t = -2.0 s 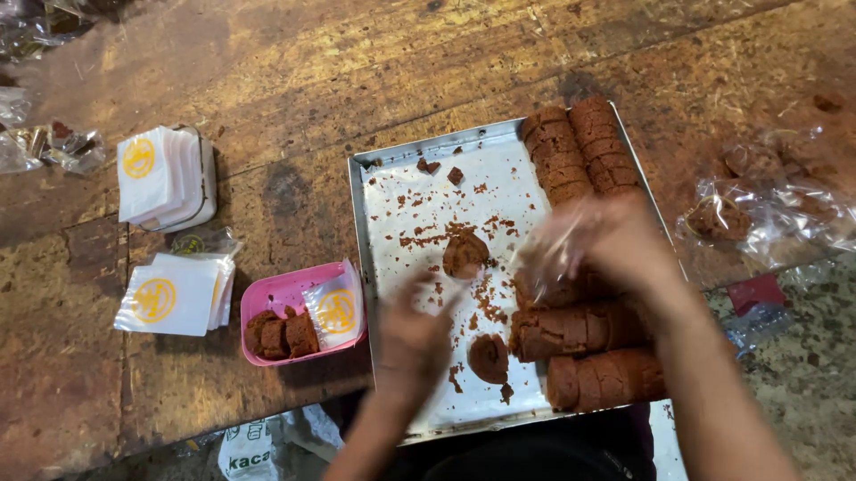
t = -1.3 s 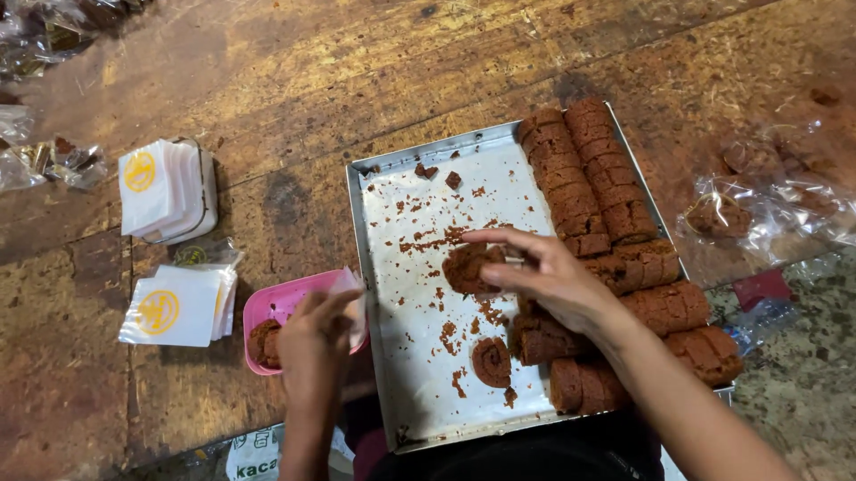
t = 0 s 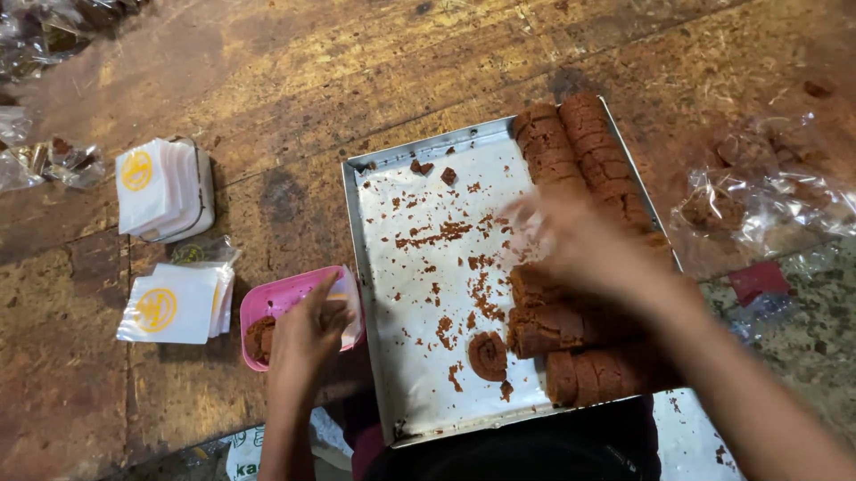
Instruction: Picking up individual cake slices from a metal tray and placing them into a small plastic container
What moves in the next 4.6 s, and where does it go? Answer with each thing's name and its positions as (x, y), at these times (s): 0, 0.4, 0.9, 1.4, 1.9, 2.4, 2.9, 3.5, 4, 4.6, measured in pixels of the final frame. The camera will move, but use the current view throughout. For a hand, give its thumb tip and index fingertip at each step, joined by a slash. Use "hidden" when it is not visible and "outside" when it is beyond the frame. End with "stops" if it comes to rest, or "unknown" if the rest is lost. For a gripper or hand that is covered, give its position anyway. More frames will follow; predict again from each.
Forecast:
brown cake slice: (487, 355) (487, 366) (492, 299) (485, 297) (573, 215) hidden hidden hidden hidden hidden
brown cake slice: hidden hidden hidden hidden hidden hidden hidden hidden (539, 280) (505, 304)
clear bag with yellow logo: (345, 310) (341, 310) (389, 258) (465, 246) (577, 197) hidden hidden hidden hidden hidden
clear bag with yellow logo: hidden hidden (330, 311) (330, 311) (336, 306) (343, 301) (346, 283) (494, 252) hidden hidden
clear bag with yellow logo: hidden hidden hidden hidden hidden hidden hidden (335, 306) (335, 306) (338, 276)
left hand: (351, 312)/(338, 271) (333, 298)/(336, 286) (397, 295)/(412, 278) (474, 308)/(480, 248) (371, 294)/(380, 274) (353, 302)/(328, 303) (353, 300)/(368, 294) (501, 330)/(522, 279) (346, 313)/(329, 269) (370, 295)/(360, 295)
right hand: (537, 261)/(514, 200) (509, 349)/(478, 345) (506, 329)/(491, 274) (497, 308)/(502, 279) (600, 204)/(587, 222) (501, 299)/(515, 275) (513, 323)/(497, 251) (500, 298)/(495, 251) (580, 212)/(580, 181) (498, 318)/(505, 279)

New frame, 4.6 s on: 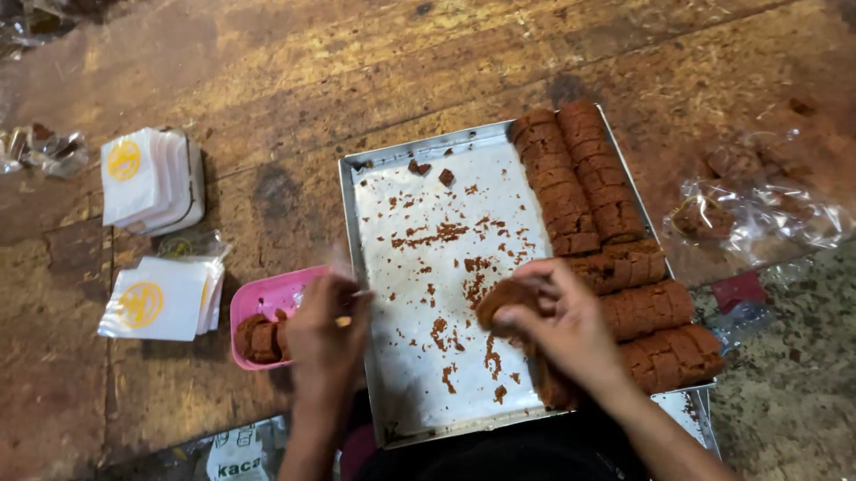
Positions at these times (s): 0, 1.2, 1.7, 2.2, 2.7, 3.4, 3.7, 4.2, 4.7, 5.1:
brown cake slice: (507, 306) (541, 266) (555, 289) (536, 292) (528, 303) (480, 288) (487, 279) hidden hidden hidden
brown cake slice: hidden hidden hidden hidden hidden hidden hidden (528, 286) (511, 292) (473, 298)
clear bag with yellow logo: (342, 274) (432, 272) (483, 262) (487, 278) (490, 282) (448, 249) (475, 266) hidden hidden hidden
clear bag with yellow logo: hidden (324, 311) (324, 311) (324, 311) (324, 311) (324, 311) (324, 311) (324, 311) (337, 311) (413, 269)
left hand: (369, 294)/(359, 294) (417, 282)/(431, 258) (469, 255)/(470, 254) (482, 305)/(475, 277) (481, 306)/(482, 305) (465, 314)/(475, 249) (514, 322)/(520, 295) (338, 295)/(321, 257) (329, 305)/(334, 290) (444, 306)/(450, 255)
right hand: (500, 320)/(507, 281) (529, 294)/(555, 243) (556, 299)/(556, 255) (502, 294)/(501, 290) (500, 298)/(497, 302) (496, 313)/(499, 290) (490, 293)/(494, 267) (730, 103)/(722, 119) (504, 303)/(514, 272) (483, 335)/(493, 273)

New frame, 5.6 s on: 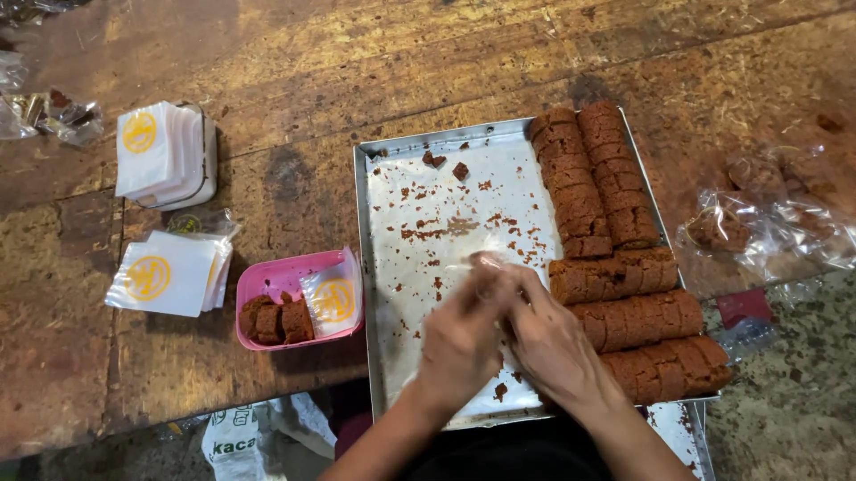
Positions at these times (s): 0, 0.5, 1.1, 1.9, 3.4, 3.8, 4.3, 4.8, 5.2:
brown cake slice: (558, 281) (558, 281) (532, 310) (523, 314) hidden hidden hidden hidden hidden
brown cake slice: hidden hidden hidden (569, 275) (531, 280) (515, 285) (524, 281) hidden hidden
clear bag with yellow logo: (330, 298) (330, 298) (356, 286) (465, 246) hidden hidden hidden hidden hidden
clear bag with yellow logo: hidden hidden hidden (338, 295) (344, 296) (470, 240) (535, 281) hidden hidden
left hand: (494, 316)/(514, 274) (345, 279)/(336, 248) (350, 292)/(333, 293) (480, 298)/(486, 259) (321, 296)/(340, 265) (494, 317)/(501, 249) (516, 324)/(548, 296) (343, 294)/(336, 276) (318, 300)/(334, 269)
right hand: (497, 304)/(493, 259) (743, 150)/(746, 140) (525, 327)/(535, 286) (533, 344)/(513, 287) (526, 300)/(537, 272) (505, 321)/(517, 268) (550, 296)/(528, 277) (569, 289)/(603, 279) (555, 281)/(563, 254)

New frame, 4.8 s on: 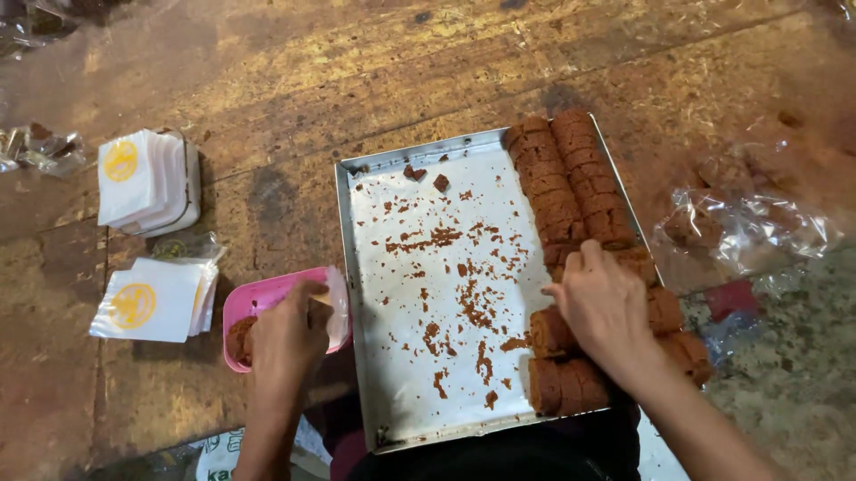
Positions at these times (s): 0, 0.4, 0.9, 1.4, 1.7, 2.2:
brown cake slice: hidden (530, 268) (502, 278) (592, 246) hidden hidden
brown cake slice: hidden hidden hidden hidden (580, 285) (565, 261)
clear bag with yellow logo: (332, 311) (319, 312) (456, 248) (598, 229) hidden hidden
left hand: (326, 309)/(319, 292) (301, 317)/(316, 285) (472, 309)/(486, 254) (392, 307)/(404, 266) (329, 309)/(318, 270) (319, 316)/(317, 299)
right hand: (548, 292)/(579, 280) (533, 284)/(539, 258) (489, 309)/(506, 270) (624, 231)/(604, 225) (578, 272)/(594, 258) (567, 278)/(586, 240)

